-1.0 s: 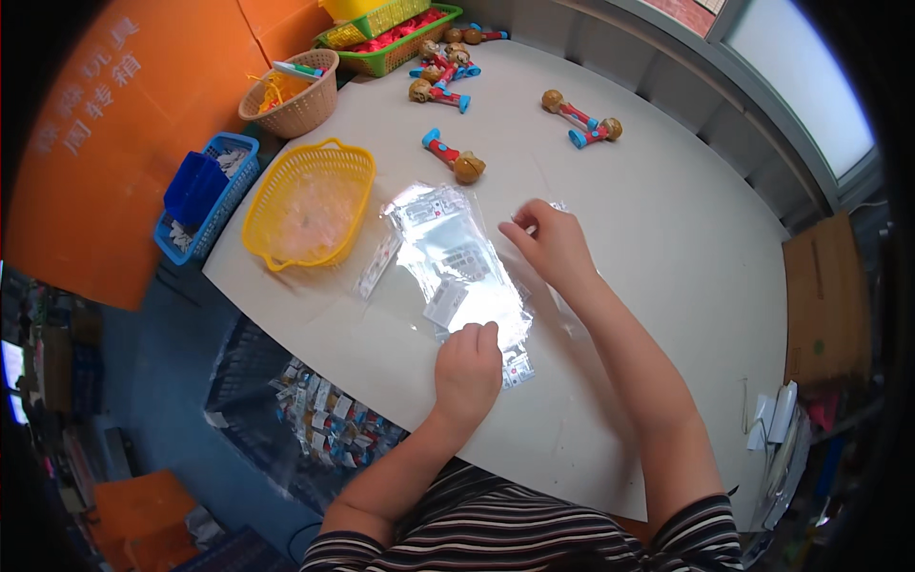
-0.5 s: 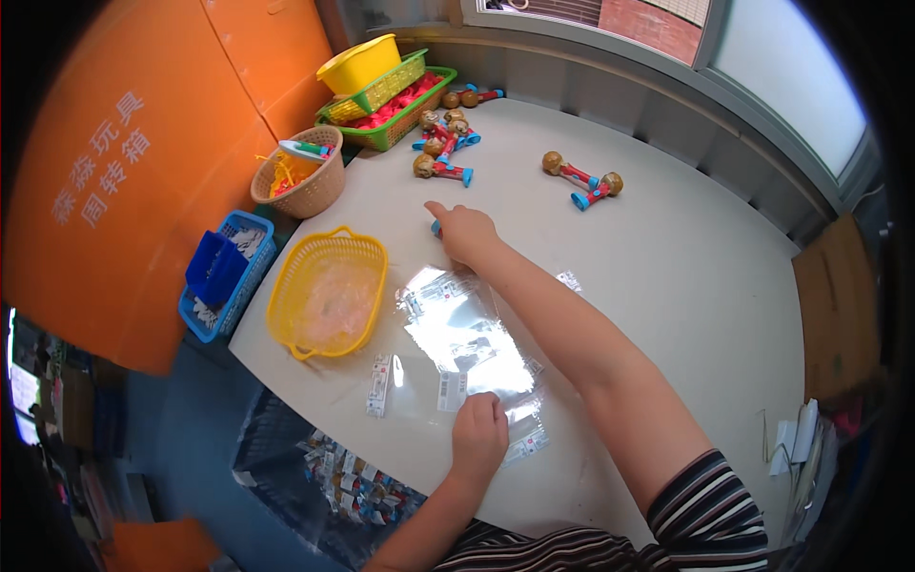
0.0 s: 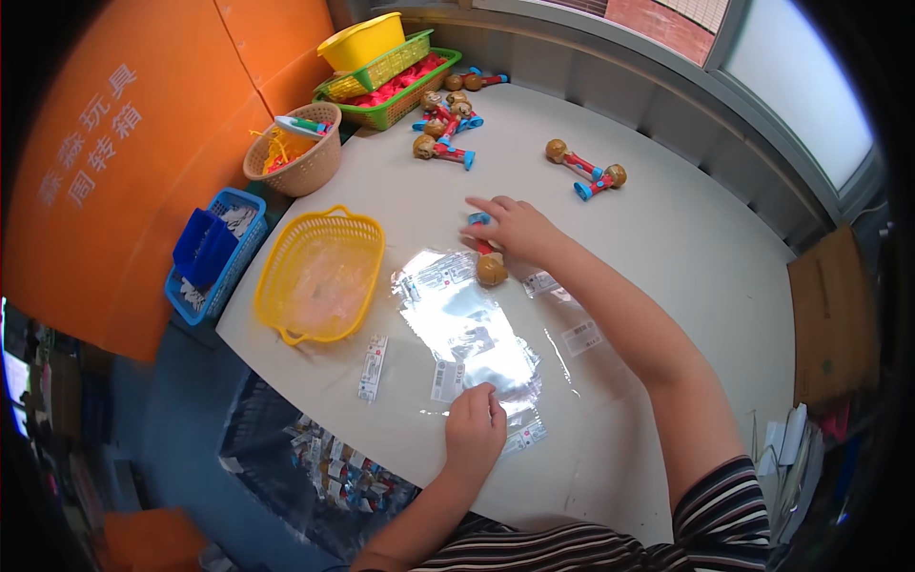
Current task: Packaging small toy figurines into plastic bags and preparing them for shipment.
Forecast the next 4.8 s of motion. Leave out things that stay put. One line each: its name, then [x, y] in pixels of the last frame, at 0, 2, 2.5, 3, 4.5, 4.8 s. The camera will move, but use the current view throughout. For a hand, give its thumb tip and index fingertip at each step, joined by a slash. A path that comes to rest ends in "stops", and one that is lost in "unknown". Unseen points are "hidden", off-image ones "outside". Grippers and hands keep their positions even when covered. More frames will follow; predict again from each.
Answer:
red and blue figurine with brown head: [486, 250] [606, 413] [670, 399] [791, 460] hidden hidden
clear plastic bag with barcode label: [422, 378] [492, 371] [498, 369] [486, 350] [484, 346] [518, 336]
left hand: [491, 402]/[489, 390] [545, 422]/[556, 396] [533, 418]/[540, 393] [492, 409]/[490, 381] [497, 409]/[498, 399] [533, 398]/[537, 388]
right hand: [494, 240]/[471, 230] [585, 435]/[584, 380] [641, 414]/[640, 373] [799, 442]/[792, 444] [801, 389]/[797, 386] [728, 290]/[721, 284]

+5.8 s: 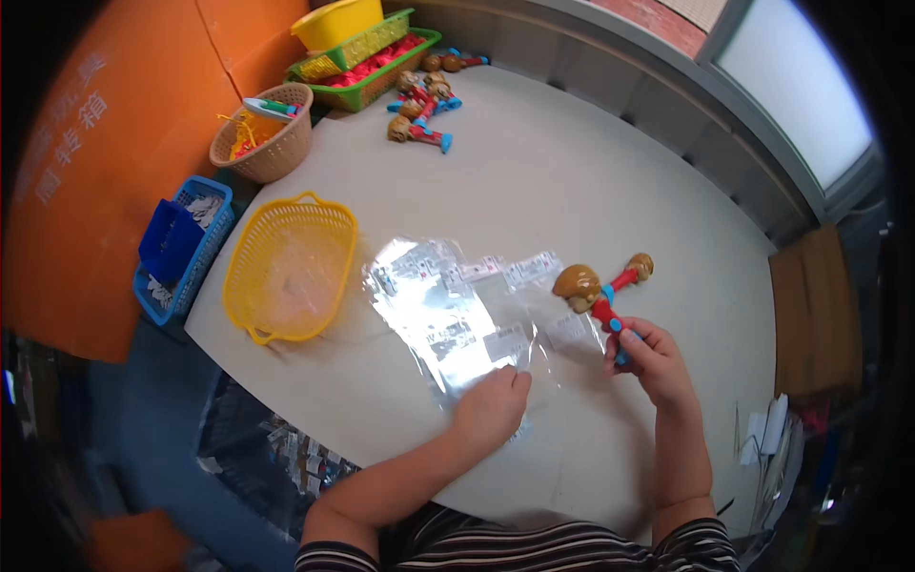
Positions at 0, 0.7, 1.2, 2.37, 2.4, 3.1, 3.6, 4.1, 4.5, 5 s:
red and blue figurine with brown head: [599, 307] [579, 401] [565, 399] [553, 405] [553, 407] [566, 421] [515, 383] [483, 378] [468, 385] [459, 391]
clear plastic bag with barcode label: [495, 322] [480, 348] [488, 366] [445, 372] [448, 365] [500, 368] [499, 362] [479, 370] [466, 377] [459, 379]
left hand: [514, 393]/[517, 385] [534, 371]/[536, 365] [545, 377]/[545, 371] [510, 382]/[509, 372] [509, 381]/[507, 372] [563, 419]/[575, 412] [540, 436]/[547, 428] [529, 438]/[537, 433] [517, 441]/[525, 435] [524, 444]/[519, 434]
right hand: [627, 324]/[610, 323] [584, 428]/[593, 405] [581, 425]/[586, 403] [568, 423]/[567, 404] [567, 426]/[568, 403] [558, 426]/[565, 403] [549, 434]/[555, 415] [534, 407]/[550, 374] [520, 422]/[526, 394] [533, 425]/[519, 432]

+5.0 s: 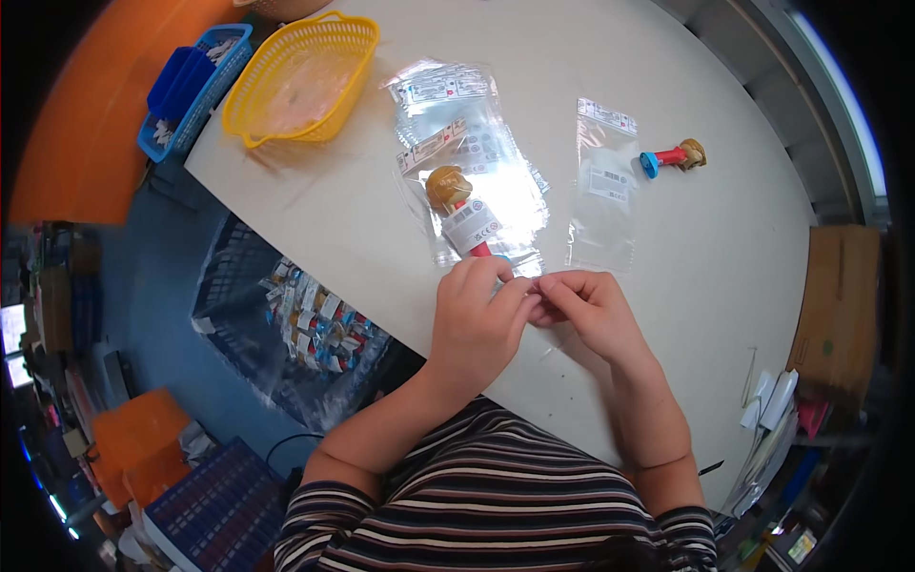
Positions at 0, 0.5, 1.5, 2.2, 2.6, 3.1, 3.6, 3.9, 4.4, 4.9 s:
left hand: [529, 301]/[526, 284] [526, 307]/[533, 291] [528, 374]/[529, 359] [389, 197]/[380, 199] [316, 163]/[289, 165] [385, 191]/[376, 187] [311, 69]/[296, 55] [444, 235]/[447, 190] [499, 303]/[505, 266] [481, 296]/[486, 272]
right hand: [543, 282]/[526, 290] [549, 281]/[525, 293] [549, 269]/[532, 283] [546, 266]/[530, 282] [548, 271]/[534, 287] [546, 272]/[532, 288] [542, 271]/[526, 286] [549, 273]/[530, 286] [561, 276]/[536, 287] [526, 301]/[521, 281]

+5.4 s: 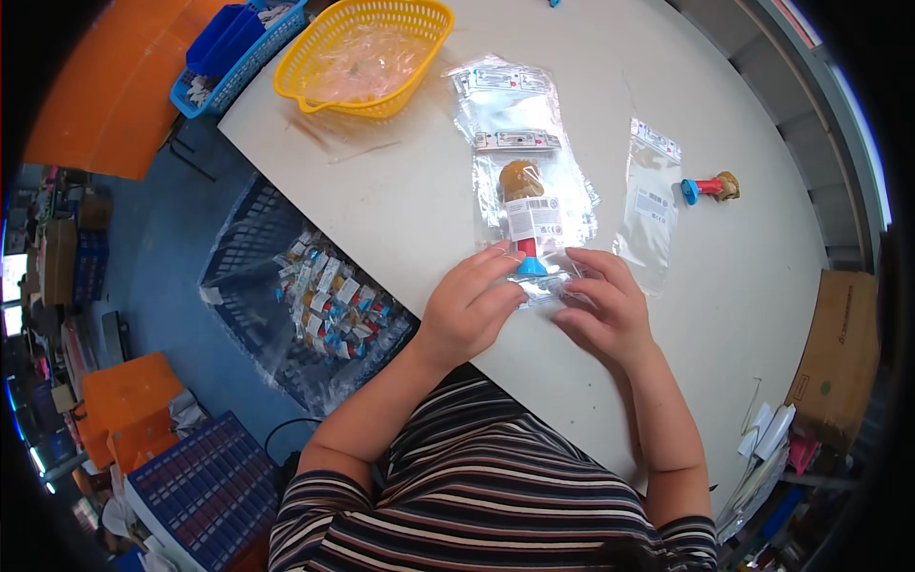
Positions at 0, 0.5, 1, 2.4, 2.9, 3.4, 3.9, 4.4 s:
red and blue figurine with brown head: [525, 219] [522, 221] [519, 226] [543, 249] [535, 253] [551, 249] [546, 252] [549, 264]
clear plastic bag with barcode label: [528, 213] [526, 215] [523, 219] [544, 234] [531, 239] [540, 230] [532, 234] [538, 245]
left hand: [516, 299]/[516, 287] [502, 294]/[504, 290] [500, 286]/[496, 290] [535, 230]/[485, 183] [540, 202]/[523, 192] [449, 191]/[503, 164] [475, 199]/[490, 181] [505, 212]/[541, 180]
right hand: [563, 308]/[569, 286] [562, 298]/[560, 286] [571, 279]/[575, 292] [569, 305]/[561, 284] [552, 315]/[559, 280] [559, 313]/[553, 286] [555, 319]/[558, 278] [548, 331]/[551, 289]

